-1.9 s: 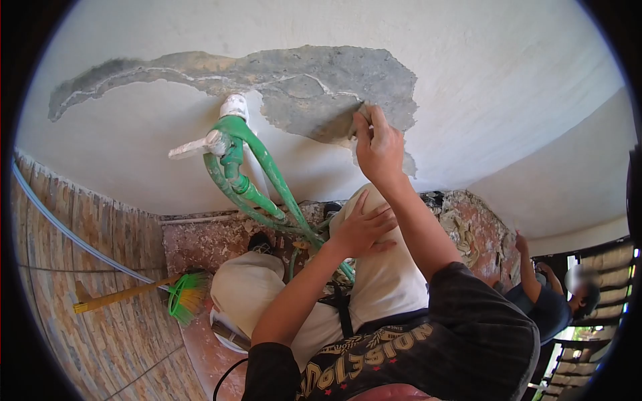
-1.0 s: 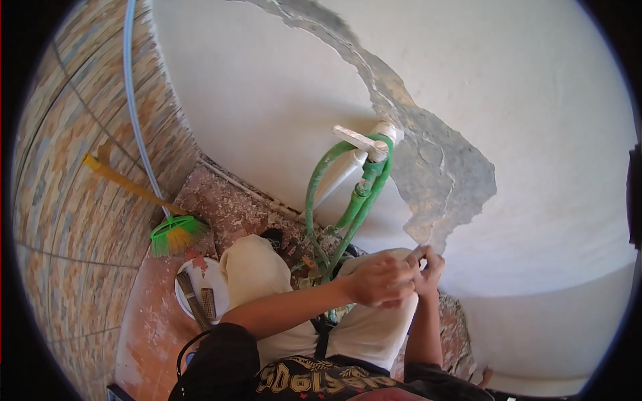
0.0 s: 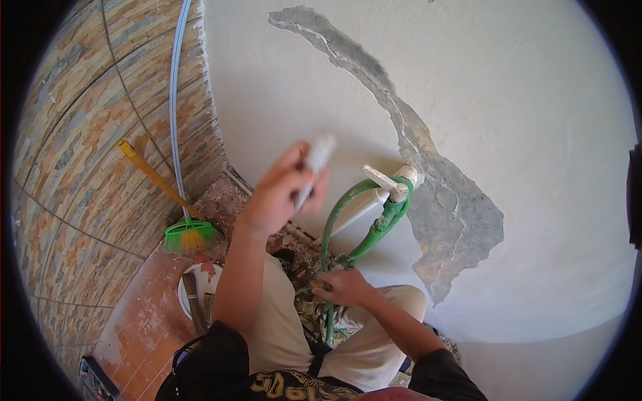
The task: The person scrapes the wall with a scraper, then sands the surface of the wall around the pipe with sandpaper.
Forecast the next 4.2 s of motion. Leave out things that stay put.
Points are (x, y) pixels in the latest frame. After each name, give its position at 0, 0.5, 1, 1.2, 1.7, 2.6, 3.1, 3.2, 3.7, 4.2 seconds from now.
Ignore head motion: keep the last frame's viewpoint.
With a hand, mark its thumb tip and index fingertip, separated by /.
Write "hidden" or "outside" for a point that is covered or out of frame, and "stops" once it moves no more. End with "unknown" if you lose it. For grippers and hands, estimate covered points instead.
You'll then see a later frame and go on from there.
folded gray sandpaper: (316, 165) (311, 62) (321, 59) (336, 55) (335, 52) (334, 52) (355, 55) (322, 52) (341, 54) (328, 54)
left hand: (312, 173)/(321, 166) (321, 80)/(306, 69) (327, 70)/(316, 55) (340, 78)/(336, 58) (330, 77)/(336, 58) (337, 80)/(344, 57) (349, 83)/(353, 58) (330, 82)/(332, 57) (341, 84)/(340, 60) (328, 84)/(333, 57)
right hand: (318, 292)/(322, 283) (298, 297)/(298, 291) (294, 297)/(297, 290) (295, 298)/(298, 289) (297, 299)/(301, 289) (297, 297)/(304, 288) (298, 294)/(300, 289) (301, 292)/(303, 288) stops

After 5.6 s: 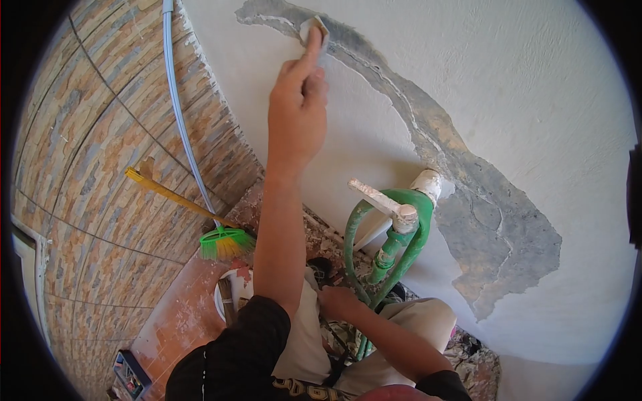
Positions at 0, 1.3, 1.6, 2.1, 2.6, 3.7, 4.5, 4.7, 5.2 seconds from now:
folded gray sandpaper: (316, 34) (304, 43) (306, 47) (296, 42) (301, 43) (399, 109) (384, 74) (404, 103) (397, 100)
left hand: (319, 75)/(313, 37) (300, 84)/(307, 38) (301, 83)/(308, 43) (300, 72)/(302, 38) (304, 78)/(303, 40) (370, 139)/(399, 114) (355, 95)/(361, 63) (372, 113)/(386, 82) (368, 106)/(370, 88)

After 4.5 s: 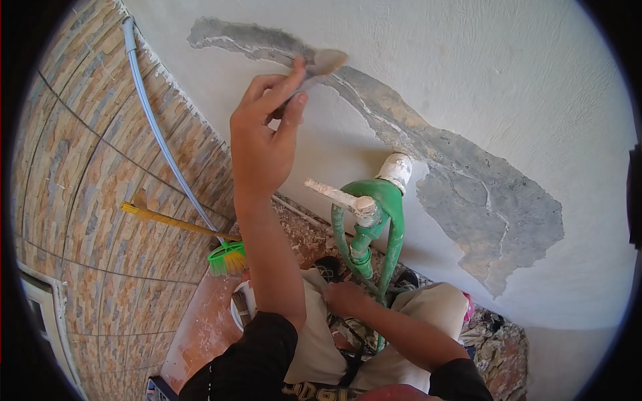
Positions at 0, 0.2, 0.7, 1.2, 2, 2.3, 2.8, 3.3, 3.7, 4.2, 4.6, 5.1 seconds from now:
folded gray sandpaper: (323, 66) (350, 90) (342, 89) (342, 77) (345, 81) (345, 80) (347, 82) (285, 46) (327, 71) (265, 45) (335, 77) (299, 53)
left hand: (298, 94)/(298, 61) (319, 108)/(325, 73) (314, 102)/(310, 83) (314, 98)/(313, 81) (323, 106)/(325, 93) (321, 107)/(315, 87) (328, 114)/(332, 97) (288, 81)/(275, 58) (324, 108)/(323, 81) (262, 82)/(252, 68) (318, 120)/(318, 104) (308, 93)/(301, 65)

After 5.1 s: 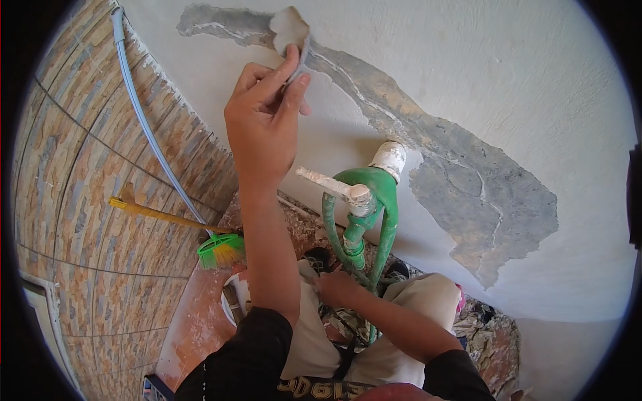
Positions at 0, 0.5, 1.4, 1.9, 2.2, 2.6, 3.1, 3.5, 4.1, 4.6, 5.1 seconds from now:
folded gray sandpaper: (292, 38) (348, 81) (352, 107) (332, 51) (349, 61) (359, 74) (360, 74) stops
left hand: (300, 79)/(293, 50) (331, 120)/(336, 95) (335, 129)/(341, 117) (318, 85)/(313, 69) (330, 92)/(329, 78) (340, 105)/(342, 92) (342, 104)/(340, 92) stops

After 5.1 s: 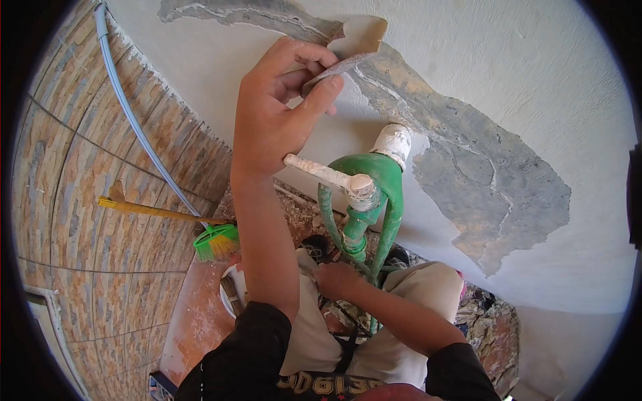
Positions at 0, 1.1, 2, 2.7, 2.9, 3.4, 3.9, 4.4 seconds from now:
folded gray sandpaper: (355, 43) (300, 18) (298, 26) (291, 24) (178, 32) (340, 17) (286, 7) (200, 181)
left hand: (337, 82)/(332, 67) (286, 48)/(279, 37) (292, 72)/(290, 50) (289, 67)/(287, 35) (228, 48)/(213, 37) (320, 73)/(329, 34) (309, 62)/(312, 19) (203, 190)/(206, 183)

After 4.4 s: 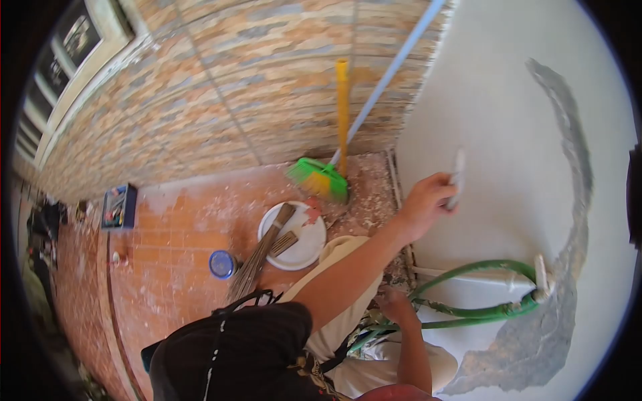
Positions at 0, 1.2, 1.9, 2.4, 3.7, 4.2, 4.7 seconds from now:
folded gray sandpaper: (457, 178) (277, 114) (462, 232) (452, 244) (544, 85) (549, 82) (552, 91)
left hand: (455, 187)/(457, 184) (283, 139)/(294, 124) (450, 244)/(459, 235) (446, 240)/(453, 236) (459, 191)/(458, 194) (457, 190)/(455, 193) (454, 187)/(452, 190)
right hand: (376, 297)/(380, 289) (375, 292)/(376, 287) (379, 296)/(380, 280) (405, 296)/(417, 282) (558, 117)/(549, 81) (554, 114)/(552, 79) (547, 106)/(554, 79)

